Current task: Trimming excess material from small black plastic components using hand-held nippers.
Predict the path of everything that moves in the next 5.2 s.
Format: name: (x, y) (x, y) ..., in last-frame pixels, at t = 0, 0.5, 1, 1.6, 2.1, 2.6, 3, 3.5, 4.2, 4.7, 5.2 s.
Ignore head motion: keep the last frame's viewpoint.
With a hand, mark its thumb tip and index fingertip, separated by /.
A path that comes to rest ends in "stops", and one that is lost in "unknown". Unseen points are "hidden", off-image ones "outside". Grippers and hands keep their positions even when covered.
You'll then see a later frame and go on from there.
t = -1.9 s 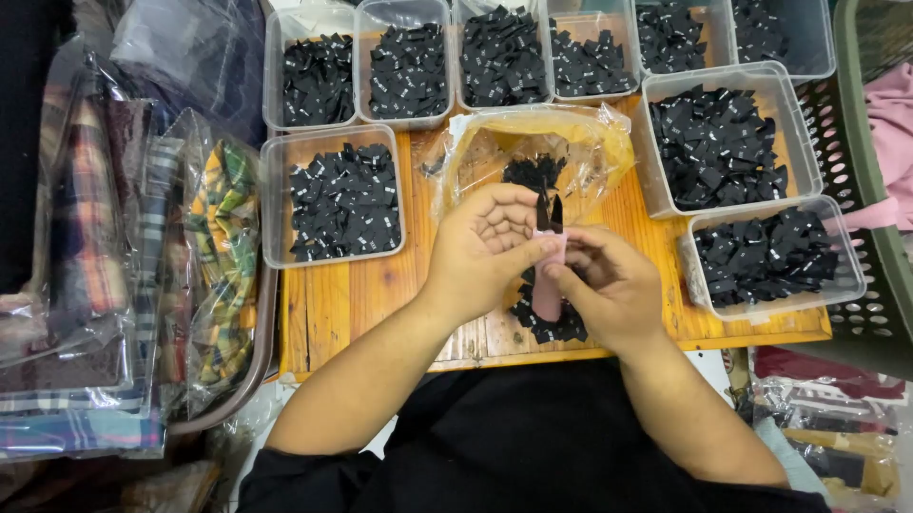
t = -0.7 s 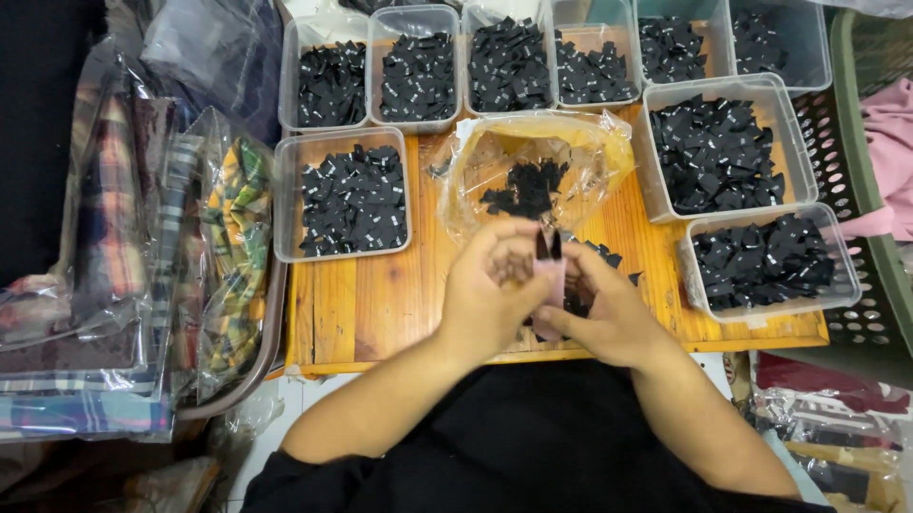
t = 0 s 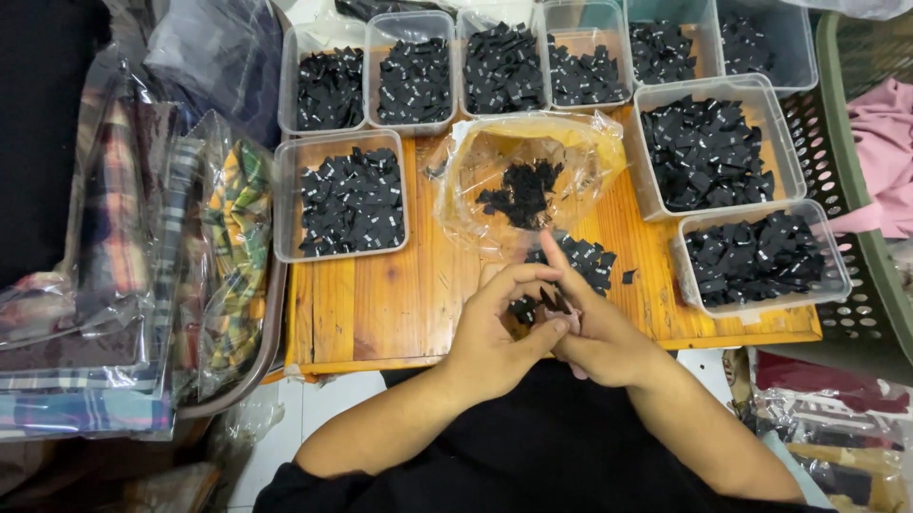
pink-handled nippers: (566, 318) (566, 329) (601, 287) (625, 262) (720, 249) (674, 251) (695, 251) (708, 256) (671, 252) (592, 202) (597, 202)
small black tag: (628, 276) (628, 276) (628, 276) (628, 276) (628, 276) (628, 276) (628, 276) hidden hidden (535, 196) (545, 210)
left hand: (566, 323)/(561, 273) (564, 339)/(576, 265) (537, 293)/(533, 243) (541, 275)/(545, 267) (559, 286)/(570, 274) (550, 271)/(538, 281) (561, 283)/(568, 276) (615, 262)/(621, 278) (580, 230)/(585, 220) (535, 205)/(532, 168) (534, 201)/(540, 166)
right hand: (558, 338)/(556, 238) (531, 341)/(514, 334) (576, 295)/(560, 288) (635, 242)/(601, 248) (743, 233)/(684, 234) (684, 247)/(649, 237) (717, 239)/(669, 233) (728, 241)/(677, 241) (641, 249)/(632, 238) (550, 200)/(549, 191) (555, 201)/(553, 196)

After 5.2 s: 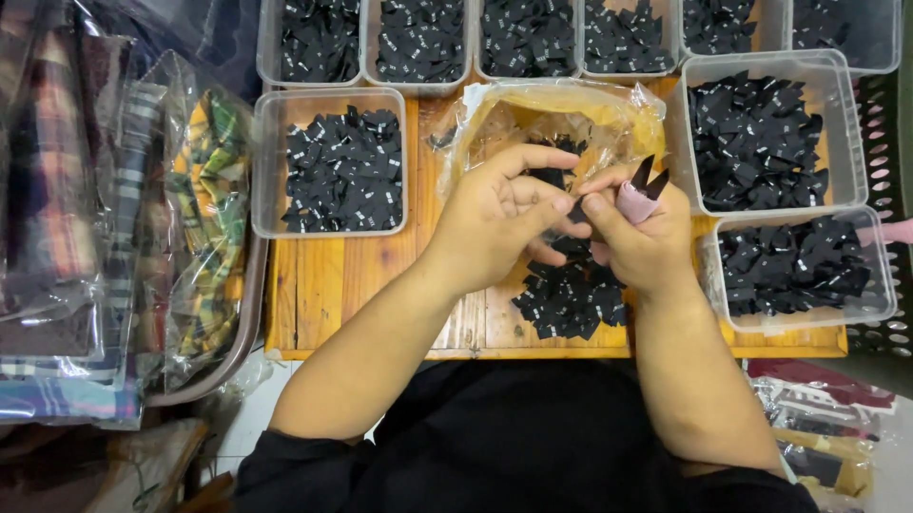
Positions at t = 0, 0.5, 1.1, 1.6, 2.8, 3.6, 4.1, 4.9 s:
pink-handled nippers: (636, 202) (639, 206) (639, 200) (628, 209) (591, 218) (584, 216) (579, 215) (574, 213)
small black tag: (576, 209) (571, 203) (577, 199) (564, 188) stops
left hand: (566, 201)/(576, 157) (579, 217)/(576, 178) (567, 201)/(578, 182) (557, 188)/(562, 177) (547, 182)/(554, 177) (558, 187)/(562, 183) stops
right hand: (586, 197)/(584, 190) (592, 206)/(584, 195) (591, 198)/(589, 200) (652, 184)/(592, 187) (586, 223)/(577, 226) (589, 221)/(574, 238) (588, 216)/(574, 240) (581, 215)/(576, 244)

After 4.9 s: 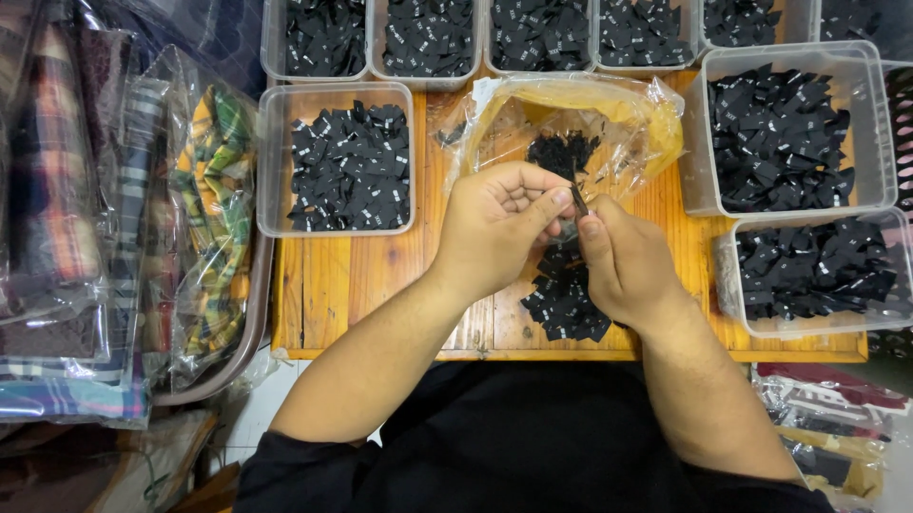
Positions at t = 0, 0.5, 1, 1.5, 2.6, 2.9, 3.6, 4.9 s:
pink-handled nippers: (586, 215) (585, 215) (582, 214) (578, 211) (603, 213) (602, 216) (639, 217) (650, 206)
small black tag: (571, 191) (570, 191) (567, 194) (563, 192) (531, 161) (531, 168) (565, 190) (588, 206)
left hand: (566, 189)/(570, 185) (564, 188)/(569, 186) (563, 192)/(568, 188) (559, 187)/(565, 186) (530, 167)/(532, 144) (533, 174)/(545, 159) (564, 204)/(561, 129) (551, 199)/(583, 154)
right hand: (594, 218)/(588, 246) (591, 220)/(584, 244) (588, 219)/(581, 241) (583, 216)/(580, 240) (587, 212)/(602, 179) (591, 212)/(588, 166) (603, 206)/(603, 177) (605, 196)/(602, 194)

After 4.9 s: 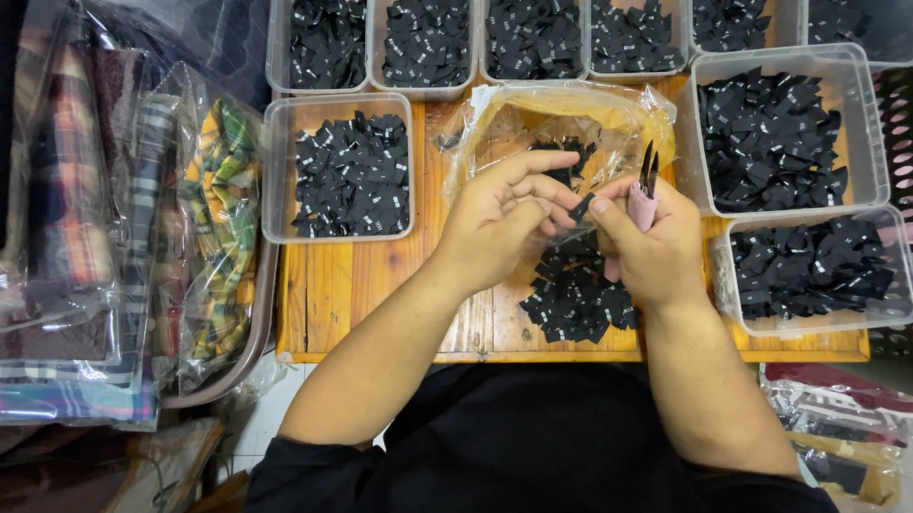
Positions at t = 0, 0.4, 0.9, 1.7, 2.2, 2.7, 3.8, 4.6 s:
pink-handled nippers: (642, 207) (636, 211) (636, 211) (612, 207) (581, 214) stops
small black tag: (581, 208) (576, 197) (580, 200) (564, 181) (564, 187) stops
left hand: (544, 201)/(574, 157) (577, 207)/(581, 183) (579, 202)/(580, 188) (558, 182)/(562, 179) (561, 191)/(567, 188) stops
right hand: (597, 198)/(594, 197) (592, 202)/(589, 197) (592, 203)/(592, 197) (625, 200)/(583, 215) (592, 222)/(572, 242) (591, 220)/(575, 244) (587, 215)/(573, 247) (591, 214)/(577, 252)

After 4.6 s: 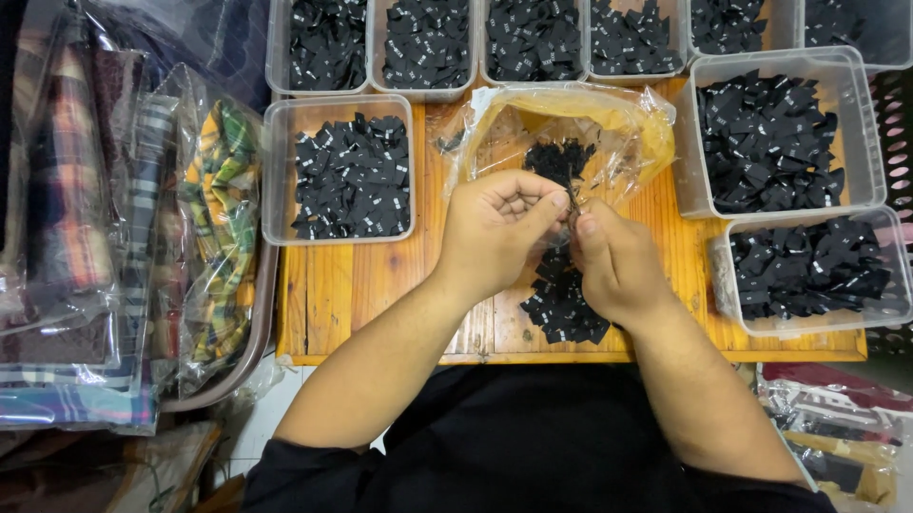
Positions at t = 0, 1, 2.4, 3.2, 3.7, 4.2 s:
pink-handled nippers: (578, 214) (576, 213) (597, 207) (620, 217) (624, 209) (636, 211)
small black tag: (566, 192) (564, 196) (547, 184) (560, 194) (564, 206) (549, 204)
left hand: (558, 196)/(564, 193) (557, 197)/(564, 196) (528, 184)/(554, 172) (543, 204)/(561, 182) (552, 214)/(579, 187) (538, 219)/(549, 184)
right hand: (591, 216)/(576, 253) (588, 215)/(574, 246) (592, 213)/(601, 187) (587, 210)/(585, 168) (592, 202)/(581, 186) (599, 198)/(594, 180)

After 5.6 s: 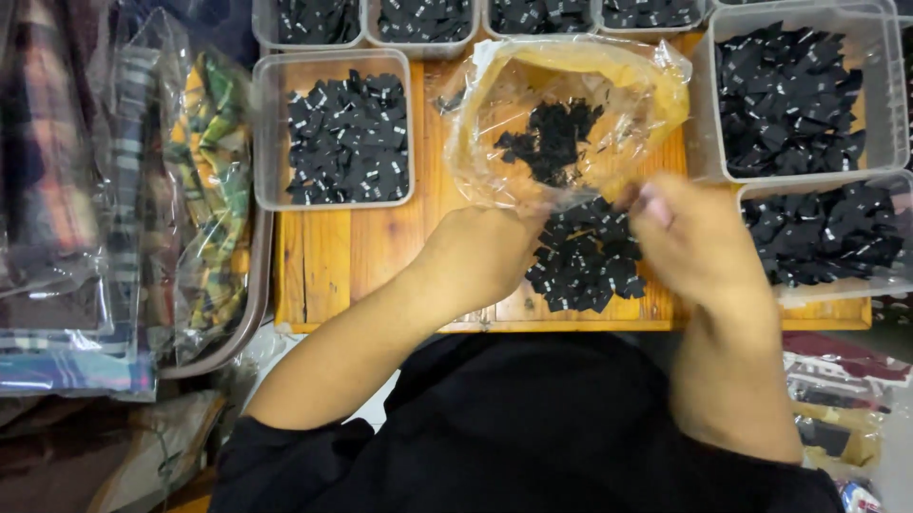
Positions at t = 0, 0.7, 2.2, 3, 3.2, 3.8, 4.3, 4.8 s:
pink-handled nippers: (656, 208) (604, 255) (642, 245) (623, 256) (649, 239) (616, 253) (686, 207) (661, 196)
small black tag: hidden hidden hidden hidden hidden (558, 225) (589, 209) (586, 168)
left hand: (515, 237)/(541, 212) (524, 264)/(544, 221) (536, 263)/(566, 232) (540, 259)/(558, 236) (539, 256)/(558, 233) (545, 248)/(533, 249) (583, 215)/(594, 194) (582, 174)/(583, 163)
right hand: (649, 206)/(644, 225) (601, 257)/(583, 219) (631, 252)/(610, 217) (616, 264)/(596, 236) (626, 245)/(621, 219) (602, 262)/(609, 254) (630, 201)/(632, 203) (598, 193)/(601, 178)

